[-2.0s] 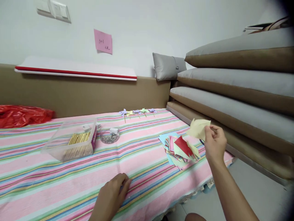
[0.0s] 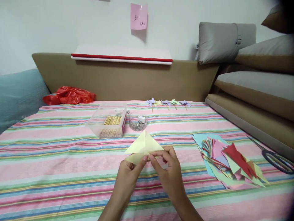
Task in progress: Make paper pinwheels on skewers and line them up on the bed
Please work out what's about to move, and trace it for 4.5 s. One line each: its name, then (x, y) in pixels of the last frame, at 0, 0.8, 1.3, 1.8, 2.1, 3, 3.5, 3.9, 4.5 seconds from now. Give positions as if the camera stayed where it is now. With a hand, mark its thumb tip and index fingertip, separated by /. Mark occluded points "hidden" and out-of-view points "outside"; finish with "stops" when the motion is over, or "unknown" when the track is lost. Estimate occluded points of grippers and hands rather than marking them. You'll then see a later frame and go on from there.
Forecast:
pale yellow pinwheel paper: (145, 149) (151, 159) (151, 164) (151, 153) (148, 154) (140, 151) (141, 151) (147, 153) (149, 153)
left hand: (149, 156)/(151, 156) (152, 163)/(154, 169) (151, 167)/(148, 160) (149, 157)/(147, 152) (148, 155)/(148, 160) (139, 151)/(139, 157) (140, 152)/(139, 158) (145, 155)/(145, 160) (150, 157)/(148, 160)
right hand: (152, 155)/(151, 157) (162, 152)/(156, 149) (154, 163)/(151, 162) (154, 152)/(149, 149) (151, 154)/(147, 149) (160, 155)/(161, 144) (148, 167)/(144, 167) (151, 160)/(151, 162) (152, 159)/(153, 162)

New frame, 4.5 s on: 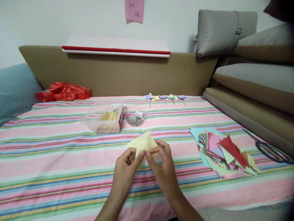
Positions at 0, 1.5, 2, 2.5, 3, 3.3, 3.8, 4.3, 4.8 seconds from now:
pale yellow pinwheel paper: (146, 147) (156, 146) (148, 150) (136, 148) (140, 149) (143, 149) (145, 150) (146, 149) (150, 159)
left hand: (146, 151)/(145, 154) (148, 152)/(148, 148) (143, 150)/(143, 156) (134, 145)/(135, 150) (139, 149)/(137, 156) (142, 151)/(139, 159) (144, 152)/(140, 161) (146, 152)/(138, 165) (148, 157)/(148, 163)
right hand: (148, 153)/(150, 156) (157, 147)/(154, 139) (146, 152)/(146, 146) (149, 160)/(142, 159) (150, 155)/(147, 155) (149, 154)/(148, 156) (149, 153)/(150, 157) (149, 154)/(150, 156) (153, 156)/(151, 159)

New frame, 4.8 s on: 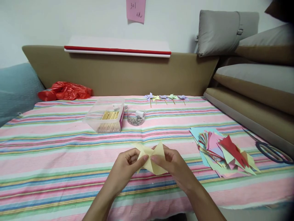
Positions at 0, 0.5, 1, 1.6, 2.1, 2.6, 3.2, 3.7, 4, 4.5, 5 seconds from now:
pale yellow pinwheel paper: (150, 157) (150, 161) (153, 147) (139, 147) (139, 151) (143, 149) (145, 148) (146, 148) (146, 148) (145, 147) (141, 148)
left hand: (148, 155)/(148, 161) (148, 158)/(149, 158) (150, 152)/(148, 150) (137, 145)/(138, 150) (139, 145)/(140, 152) (141, 148)/(138, 158) (144, 150)/(144, 156) (146, 150)/(146, 155) (146, 151)/(142, 161) (147, 150)/(141, 161) (138, 150)/(131, 163)
right hand: (153, 154)/(151, 158) (149, 158)/(150, 155) (153, 147)/(150, 143) (155, 148)/(154, 142) (149, 161)/(144, 161) (150, 156)/(148, 156) (150, 152)/(151, 155) (150, 152)/(153, 158) (150, 152)/(153, 158) (150, 152)/(152, 158) (145, 156)/(145, 160)

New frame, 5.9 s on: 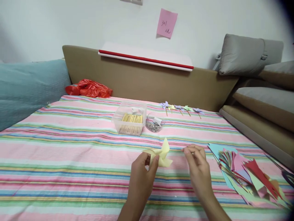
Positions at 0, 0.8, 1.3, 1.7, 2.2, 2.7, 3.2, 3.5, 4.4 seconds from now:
pale yellow pinwheel paper: (160, 155) (157, 157) (160, 158) (160, 158) (160, 159) (160, 159) (160, 160) (160, 159) (168, 156)
left hand: (158, 156)/(152, 168) (151, 159)/(154, 164) (153, 161)/(159, 164) (154, 161)/(158, 166) (153, 162)/(157, 166) (153, 162)/(158, 167) (153, 162)/(157, 168) (153, 162)/(157, 167) (167, 156)/(162, 164)
right hand: (185, 150)/(182, 152) (150, 123)/(152, 122) (151, 124)/(152, 123) (151, 124)/(152, 123) (151, 124)/(152, 122) (150, 124)/(152, 122) (149, 123)/(150, 121) (152, 117)/(153, 116) (193, 150)/(189, 152)

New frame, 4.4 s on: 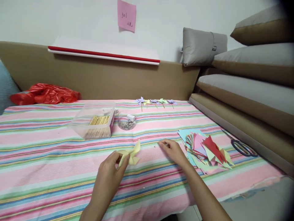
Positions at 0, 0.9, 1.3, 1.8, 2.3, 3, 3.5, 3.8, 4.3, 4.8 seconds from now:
pale yellow pinwheel paper: (130, 155) (134, 153) (137, 151) (136, 151) (137, 153) (137, 152) (138, 151) (139, 150) (141, 151) (142, 152)
small metal pin: (155, 147) (152, 150) (144, 148) (139, 156) (138, 157) (139, 157) (140, 156) (140, 156) hidden hidden
left hand: (128, 156)/(125, 165) (132, 152)/(125, 163) (135, 153)/(127, 165) (135, 154)/(128, 166) (136, 155)/(127, 167) (138, 155)/(136, 163) (139, 156)/(138, 160) (140, 157)/(140, 157) (139, 157)/(140, 155) (137, 158)/(139, 155)
right hand: (160, 142)/(158, 145) (154, 151)/(154, 153) (147, 149)/(147, 149) (141, 156)/(139, 158) (141, 158)/(140, 160) (140, 157)/(140, 159) (141, 155)/(142, 157) (142, 154)/(142, 157) (142, 154)/(141, 148) (142, 154)/(139, 152)

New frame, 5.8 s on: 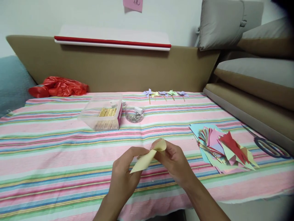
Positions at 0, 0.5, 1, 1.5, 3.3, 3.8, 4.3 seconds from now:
pale yellow pinwheel paper: (149, 157) (148, 164) (150, 165) (150, 163) (153, 137) (155, 135) (153, 138)
small metal pin: hidden (149, 155) (150, 156) (150, 154) (152, 137) (154, 135) (152, 138)
left hand: (143, 157)/(148, 153) (143, 162)/(149, 157) (143, 165)/(151, 160) (139, 162)/(151, 157) (113, 112)/(109, 114) (115, 111)/(111, 112) (109, 89)/(105, 94)
right hand: (152, 152)/(151, 152) (155, 158)/(153, 157) (158, 158)/(152, 159) (160, 157)/(152, 157) (154, 136)/(149, 134) (156, 133)/(151, 133) (154, 136)/(148, 136)

